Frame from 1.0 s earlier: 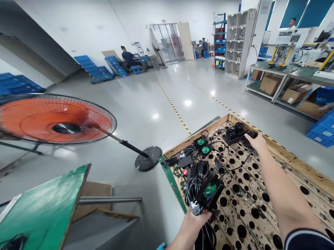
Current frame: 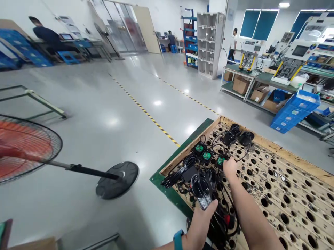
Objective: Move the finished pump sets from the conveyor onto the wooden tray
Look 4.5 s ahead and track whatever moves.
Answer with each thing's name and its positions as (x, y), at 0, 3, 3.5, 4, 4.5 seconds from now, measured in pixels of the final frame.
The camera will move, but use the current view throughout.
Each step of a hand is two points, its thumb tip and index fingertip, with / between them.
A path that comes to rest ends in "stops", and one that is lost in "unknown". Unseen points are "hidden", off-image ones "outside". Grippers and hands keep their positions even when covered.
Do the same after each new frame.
black pump set with cable and adapter: (209, 182) (227, 192) (236, 218) hidden hidden
right hand: (228, 162)/(229, 161) (226, 222)/(238, 199) (246, 245)/(247, 226) unknown

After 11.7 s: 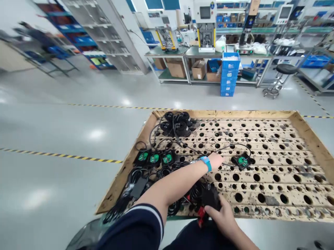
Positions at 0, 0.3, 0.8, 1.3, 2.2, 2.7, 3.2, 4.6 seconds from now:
black pump set with cable and adapter: (217, 174) (211, 166) (220, 178) (226, 173) (214, 165) (214, 164) (218, 166) (214, 192)
left hand: (223, 161)/(223, 165) (212, 133)/(215, 134) (116, 126)/(128, 126) (149, 136)/(158, 135) (166, 168)/(167, 160) (164, 153)/(167, 149) (178, 156)/(162, 140) (212, 185)/(215, 169)
right hand: (206, 205)/(209, 198) (228, 195)/(232, 193) (261, 190)/(264, 188) (266, 173)/(272, 174) (178, 151)/(182, 154) (174, 157)/(177, 156) unknown

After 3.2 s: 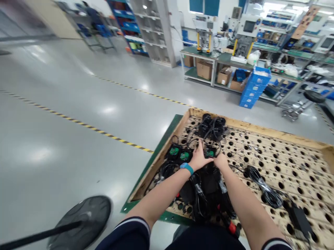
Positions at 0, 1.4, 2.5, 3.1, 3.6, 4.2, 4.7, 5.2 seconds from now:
black pump set with cable and adapter: (256, 182) (244, 207) (233, 188) (236, 193) (236, 193) (237, 191) (244, 196) (245, 198)
left hand: (211, 159)/(200, 140) (244, 199)/(246, 183) (215, 156)/(215, 146) (215, 164)/(213, 150) (213, 162)/(212, 147) (213, 163)/(212, 149) (214, 164)/(212, 149) (214, 167)/(214, 151)

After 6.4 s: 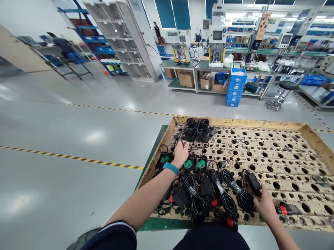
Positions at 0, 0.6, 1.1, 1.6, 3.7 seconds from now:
right hand: (256, 194)/(260, 184) (251, 188)/(253, 180) (259, 194)/(265, 189) outside unknown

